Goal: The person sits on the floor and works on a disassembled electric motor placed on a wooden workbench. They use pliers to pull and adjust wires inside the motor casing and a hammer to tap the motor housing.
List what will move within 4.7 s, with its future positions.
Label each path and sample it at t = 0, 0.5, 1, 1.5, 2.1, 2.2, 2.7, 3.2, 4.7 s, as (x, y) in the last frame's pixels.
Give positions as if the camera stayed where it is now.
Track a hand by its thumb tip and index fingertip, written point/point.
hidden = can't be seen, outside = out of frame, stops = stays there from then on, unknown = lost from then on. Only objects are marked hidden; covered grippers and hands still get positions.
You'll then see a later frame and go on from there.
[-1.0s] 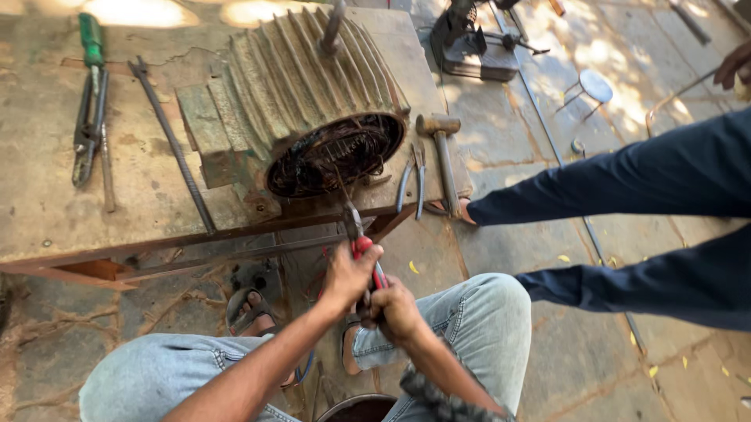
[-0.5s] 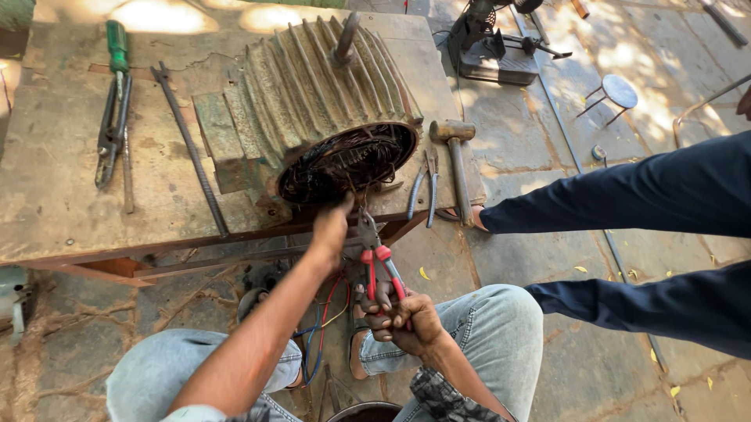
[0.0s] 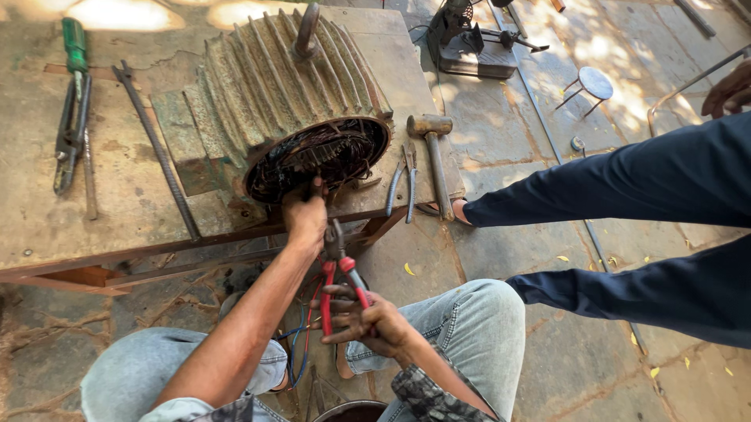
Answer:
red-handled pliers: (339, 266) (351, 258) (351, 204) (348, 199) (373, 259) (379, 256) (373, 222) (382, 212) (382, 210)
copper winding wire strand: (319, 178) (326, 188) (318, 174) (323, 179) (329, 206) (331, 202) (325, 211) (339, 214) (338, 211)
left hand: (321, 182)/(327, 191) (329, 187)/(329, 201) (315, 182)/(320, 185) (321, 189)/(323, 190) (335, 218)/(326, 225) (328, 212)/(320, 230) (330, 220)/(316, 215) (336, 232)/(325, 223) (337, 224)/(322, 223)
right hand: (365, 321)/(330, 289) (366, 314)/(340, 286) (393, 251)/(344, 218) (374, 249)/(358, 235) (377, 308)/(367, 286) (377, 303)/(366, 281) (377, 270)/(364, 240) (386, 254)/(381, 227) (389, 250)/(385, 224)

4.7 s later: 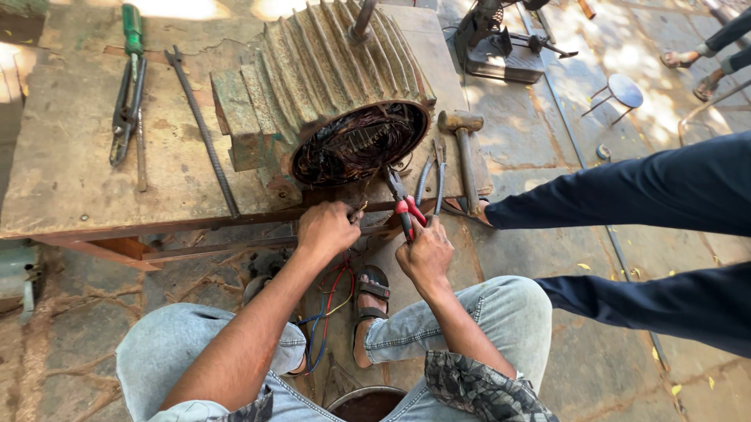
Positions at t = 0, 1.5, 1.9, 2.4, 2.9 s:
red-handled pliers: (405, 205) (402, 217) (383, 200) (393, 191) (411, 206)
copper winding wire strand: (361, 204) (376, 205) (364, 218) (357, 224) (357, 218)
left hand: (360, 216)/(345, 215) (377, 221)/(369, 228) (352, 244)/(349, 236) (355, 248)/(344, 237) (356, 246)/(341, 240)
right hand: (410, 245)/(407, 219) (406, 262)/(395, 241) (409, 252)/(373, 211) (397, 237)/(381, 214) (419, 238)/(414, 227)

